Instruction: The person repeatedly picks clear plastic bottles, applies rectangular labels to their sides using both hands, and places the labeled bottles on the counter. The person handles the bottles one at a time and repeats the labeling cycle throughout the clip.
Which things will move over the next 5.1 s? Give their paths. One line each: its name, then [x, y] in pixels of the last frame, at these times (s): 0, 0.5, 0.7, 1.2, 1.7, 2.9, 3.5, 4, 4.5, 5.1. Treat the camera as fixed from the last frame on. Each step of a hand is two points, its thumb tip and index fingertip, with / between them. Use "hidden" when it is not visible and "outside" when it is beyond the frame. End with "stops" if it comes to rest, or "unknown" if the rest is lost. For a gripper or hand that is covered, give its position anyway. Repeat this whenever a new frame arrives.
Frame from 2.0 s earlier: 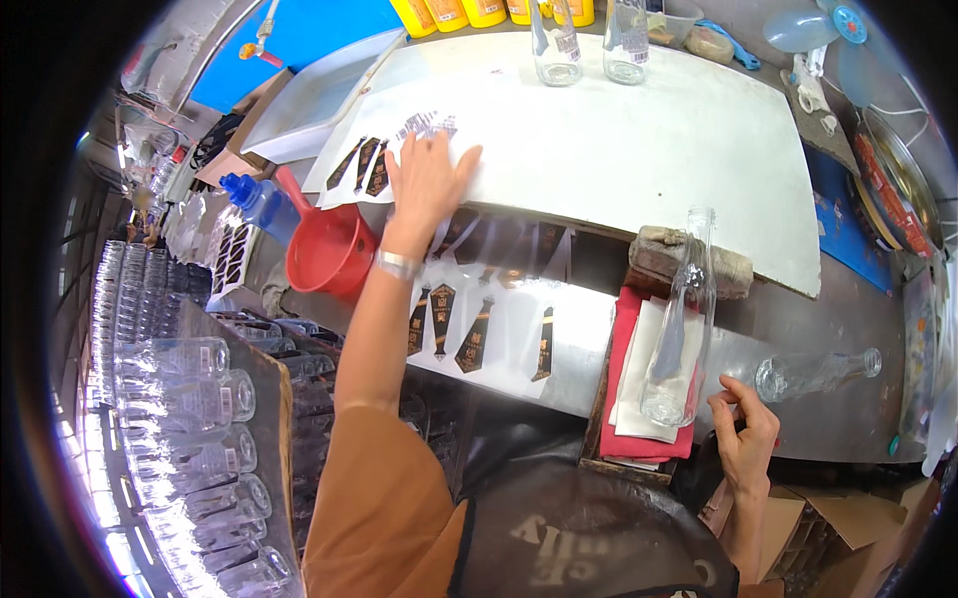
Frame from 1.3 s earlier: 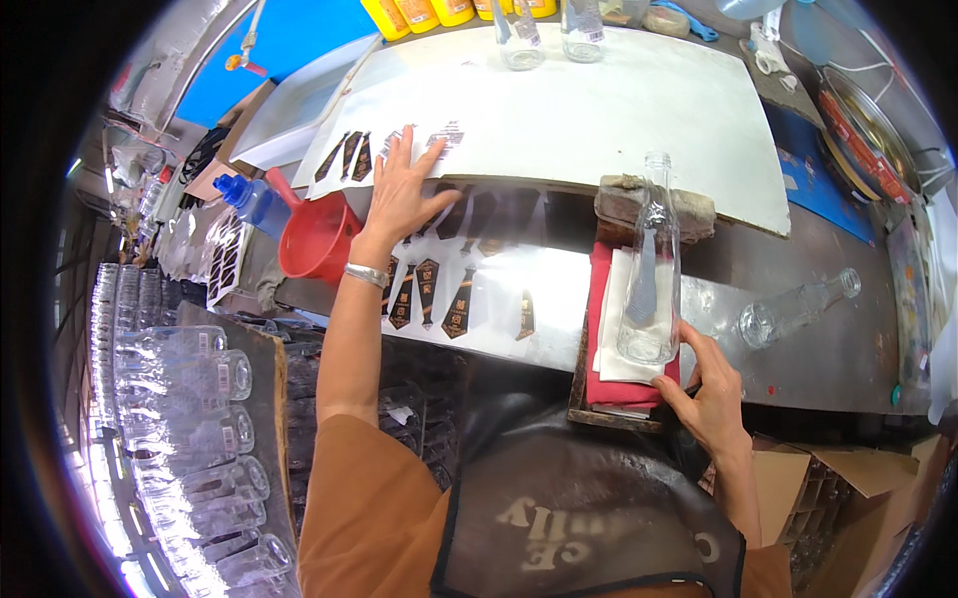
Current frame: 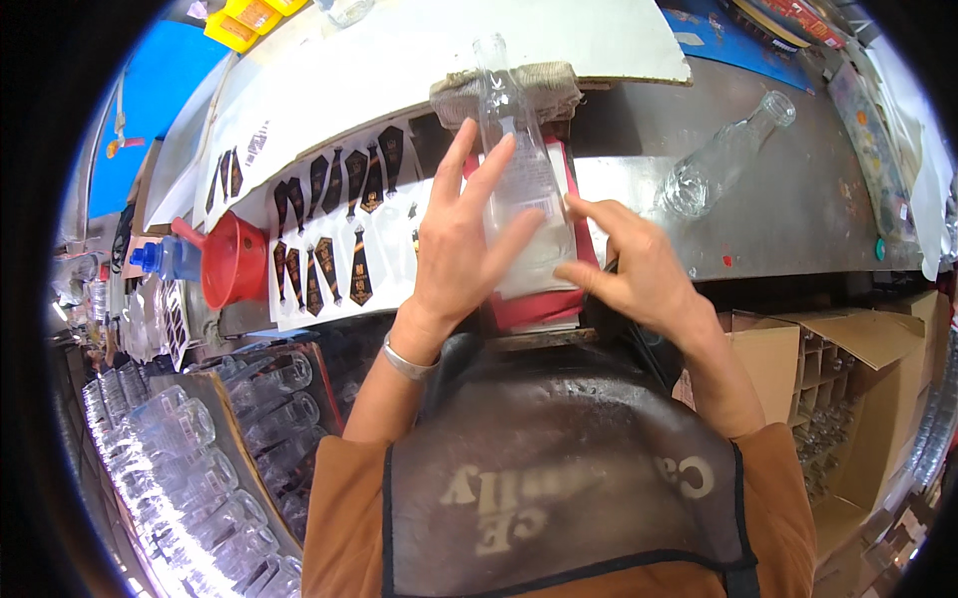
clear bottle: [518, 167] [522, 183] [522, 185] [522, 186] [525, 180] [529, 166] [527, 154] [532, 159] [540, 157] [544, 156]
black squeegee card: [606, 292] [591, 263] [589, 265] [586, 263] [616, 206] hidden [497, 180] [626, 236] [610, 267] [611, 268]
left hand: [532, 211]/[511, 137] [518, 202]/[505, 143] [517, 204]/[503, 144] [515, 202]/[504, 144] [524, 209]/[515, 149] [544, 273]/[458, 163] [540, 269]/[443, 171] [543, 271]/[491, 163] [547, 275]/[495, 170] [549, 272]/[513, 176]
right hand: [569, 257]/[575, 191] [537, 193]/[547, 154] [538, 197]/[547, 154] [539, 195]/[545, 156] [630, 175]/[610, 168] [544, 257]/[508, 249] [524, 210]/[502, 192] [605, 169]/[587, 173] [580, 213]/[579, 179] [582, 214]/[581, 181]

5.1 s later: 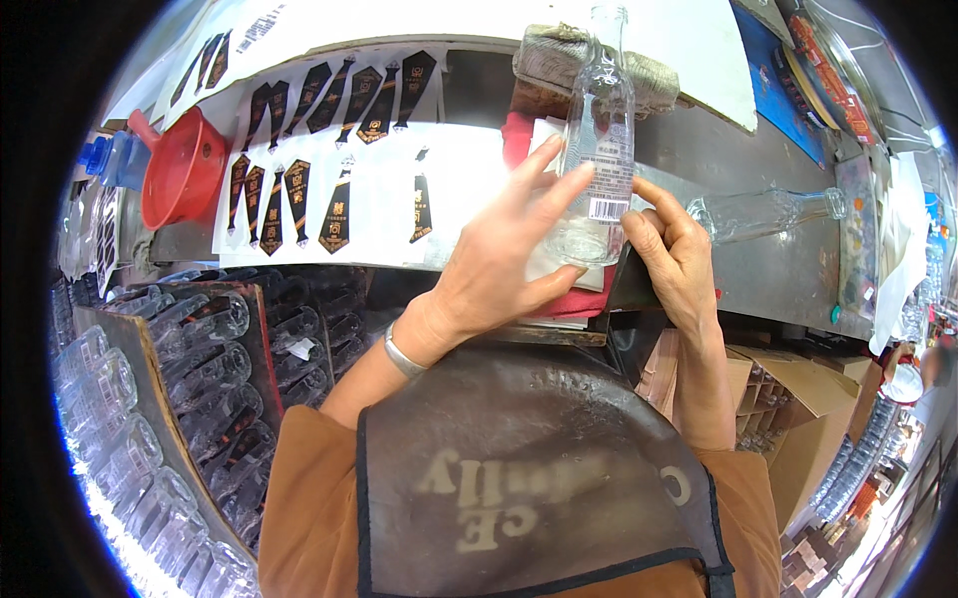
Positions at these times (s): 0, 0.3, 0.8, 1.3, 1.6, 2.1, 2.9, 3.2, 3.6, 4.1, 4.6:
clear bottle: [600, 147] [598, 145] [599, 144] [594, 143] [599, 139] [592, 140] [596, 138] [594, 139] [593, 141] [578, 143] [585, 141]
clear barcode label: [606, 179] [605, 179] [607, 180] [607, 177] [605, 185] outside outside stops
clear barcode label: [259, 28] [259, 28] [259, 28] [259, 28] [259, 28] [259, 28] [259, 28] [259, 28] [259, 49] [441, 61] [624, 163]
black squeegee card: [633, 278] [630, 274] [633, 281] [634, 286] [624, 306] [645, 332] hidden hidden hidden hidden hidden
left hand: [574, 268]/[581, 159] [577, 266]/[582, 157] [581, 266]/[575, 149] [577, 266]/[550, 141] [589, 242]/[603, 154] outside [293, 6]/outside [258, 60]/[242, 51] [267, 89]/[252, 59] [417, 101]/[421, 68] [566, 245]/[600, 197]
right hand: [622, 218]/[623, 183] [620, 217]/[632, 177] [627, 218]/[634, 182] [616, 203]/[623, 198] [602, 212]/[603, 211] [634, 242]/[627, 226] [594, 236]/[595, 161] [577, 310]/[571, 266] [603, 300]/[599, 262] [583, 268]/[609, 201] [601, 269]/[618, 203]

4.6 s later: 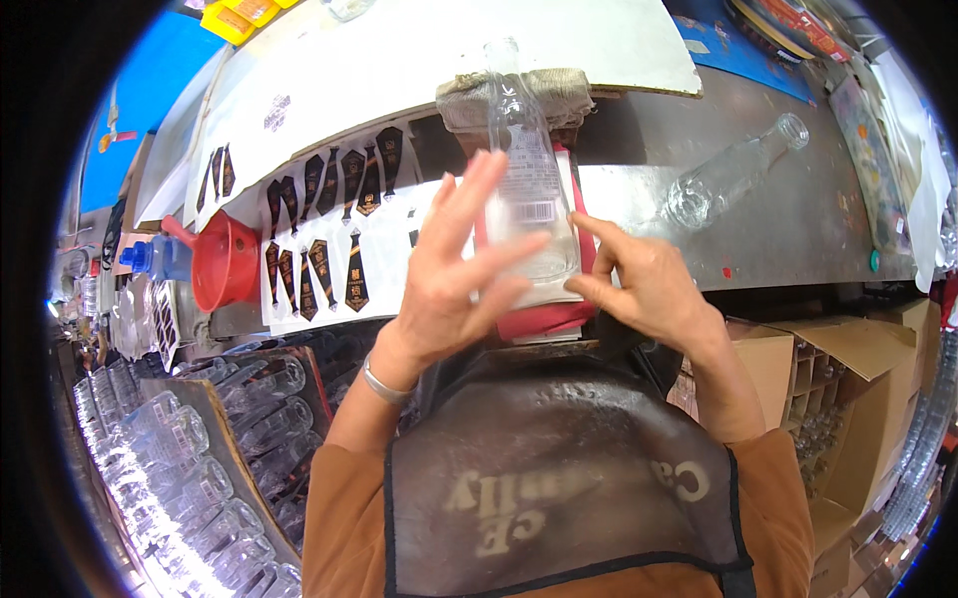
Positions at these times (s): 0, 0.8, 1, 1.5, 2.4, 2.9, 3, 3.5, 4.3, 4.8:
clear bottle: [525, 167] [525, 167] [527, 169] [529, 172] [533, 173] [527, 176] [525, 176] [521, 177] [526, 195] [527, 193]
clear barcode label: [528, 182] [530, 178] [533, 179] [533, 171] [541, 193] [535, 198] [535, 198] [525, 201] [530, 194] [529, 188]
left hand: [521, 267]/[536, 217] [520, 216]/[514, 155] [520, 217]/[513, 156] [520, 199]/[515, 142] [532, 225]/[536, 165] [527, 230]/[515, 170] [527, 233]/[511, 171] [525, 288]/[487, 187] [525, 221]/[518, 160] [527, 215]/[515, 156]
right hand: [579, 279]/[579, 213] [586, 243]/[561, 198] [600, 241]/[583, 211] [578, 198]/[571, 170] [573, 201]/[571, 176] [552, 209]/[556, 178] stops

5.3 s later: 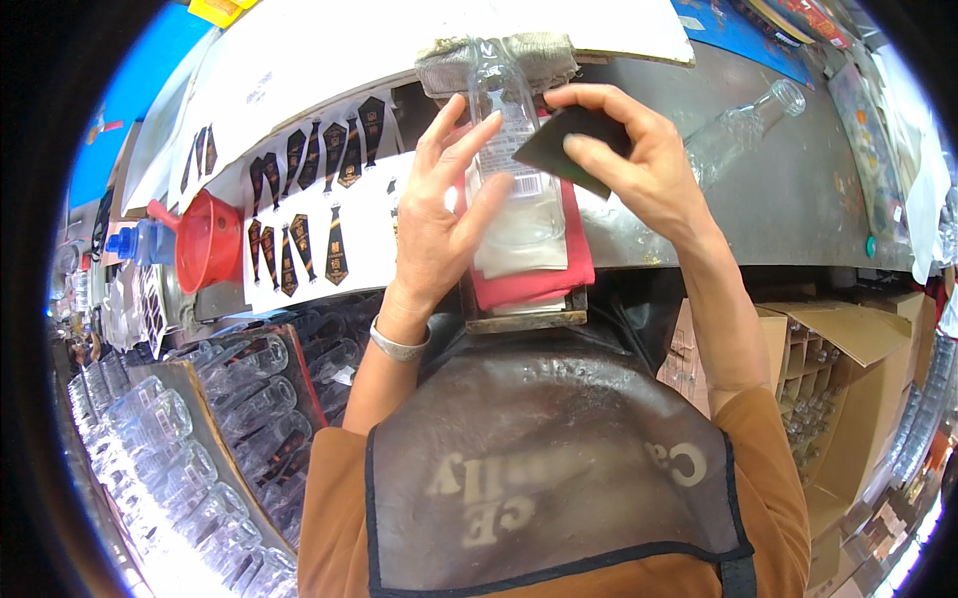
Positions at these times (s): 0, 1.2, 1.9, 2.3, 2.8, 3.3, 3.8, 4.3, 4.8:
clear bottle: [510, 149] [500, 129] [513, 128] [505, 123] [497, 169] outside outside stops
clear bottle: [737, 133] [737, 133] [737, 133] [737, 133] [737, 133] [737, 133] [726, 142] [569, 113] [505, 146]
clear barcode label: [512, 155] hidden [522, 165] [451, 96] [376, 35] outside outside outside outside
black squeegee card: [572, 148] [487, 195] [541, 139] [558, 225] [575, 332] [823, 231] [767, 191] [691, 101] [576, 278]
left hand: [507, 180]/[498, 119] [542, 252]/[435, 134] [534, 251]/[455, 137] [399, 83]/[365, 35] [442, 50]/[422, 21] unknown
right hand: [572, 143]/[553, 100] [521, 196]/[495, 171] [566, 133]/[556, 105] [498, 148]/[497, 137] [585, 338]/[565, 301] [851, 156]/[852, 126] [764, 116]/[770, 88] outside [536, 193]/[535, 151]

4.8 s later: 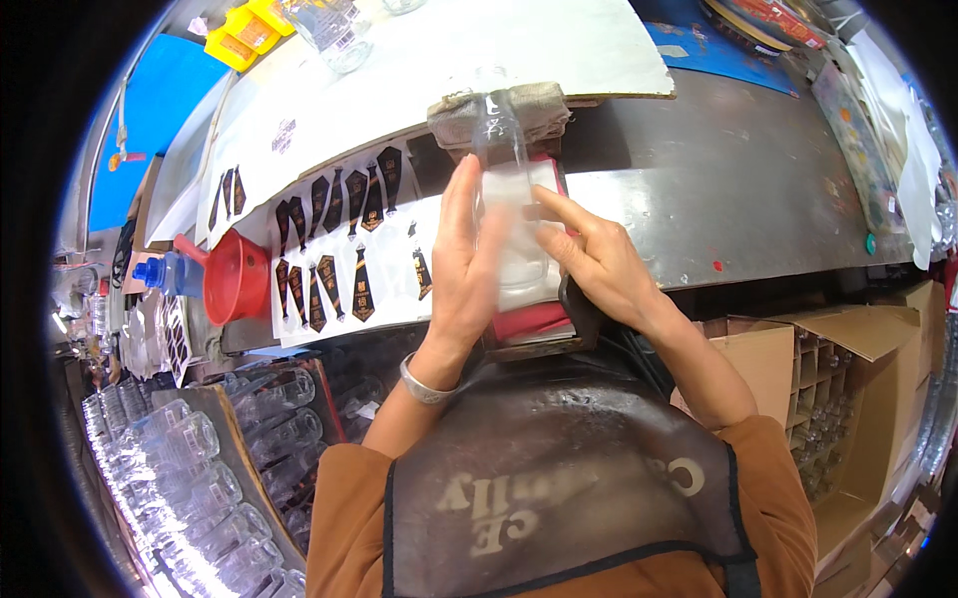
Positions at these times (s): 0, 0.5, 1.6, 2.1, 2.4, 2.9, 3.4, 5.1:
black tie-shaped label: [238, 191] [238, 191] [240, 196] [471, 131] [512, 209] stops
black squeegee card: [581, 306] [581, 328] [640, 308] [638, 298] [628, 295] [576, 266] [578, 264] [595, 278]
left hand: [505, 210]/[464, 160] [508, 198]/[480, 156] [253, 214]/[244, 208] [485, 177]/[484, 164] [531, 262]/[515, 251] [504, 202]/[503, 143] [511, 205]/[498, 144] [496, 227]/[463, 172]
right hand: [539, 232]/[536, 193] [542, 266]/[549, 204] [619, 231]/[613, 215] [619, 232]/[608, 212] [601, 228]/[591, 209] [521, 217]/[536, 158] [519, 214]/[535, 164] [552, 200]/[537, 193]

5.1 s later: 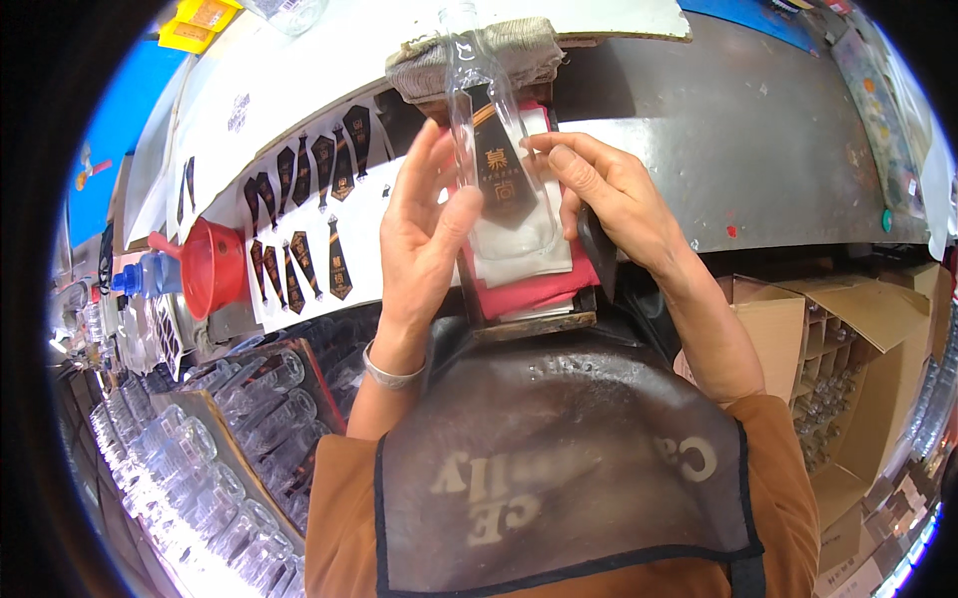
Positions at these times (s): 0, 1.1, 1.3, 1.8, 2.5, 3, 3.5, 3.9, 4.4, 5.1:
black squeegee card: [597, 247] [608, 102] [519, 66] [474, 29] [564, 38] [579, 150] [571, 145] [493, 28] [489, 25] [567, 203]
left hand: [478, 191]/[438, 127] [501, 176]/[465, 90] [504, 175]/[435, 81] [510, 177]/[424, 81] [483, 136]/[442, 93] [471, 62]/[475, 119] [446, 76]/[478, 108] [523, 237]/[416, 133] [541, 262]/[424, 144] [522, 267]/[421, 152]
right hand: [545, 156]/[528, 146] [614, 74]/[591, 69] [528, 55]/[506, 24] [483, 20]/outside [588, 15]/outside [534, 61]/[527, 100] [509, 60]/[517, 105] [503, 42]/[473, 17] [502, 77]/[478, 54] [586, 225]/[553, 206]

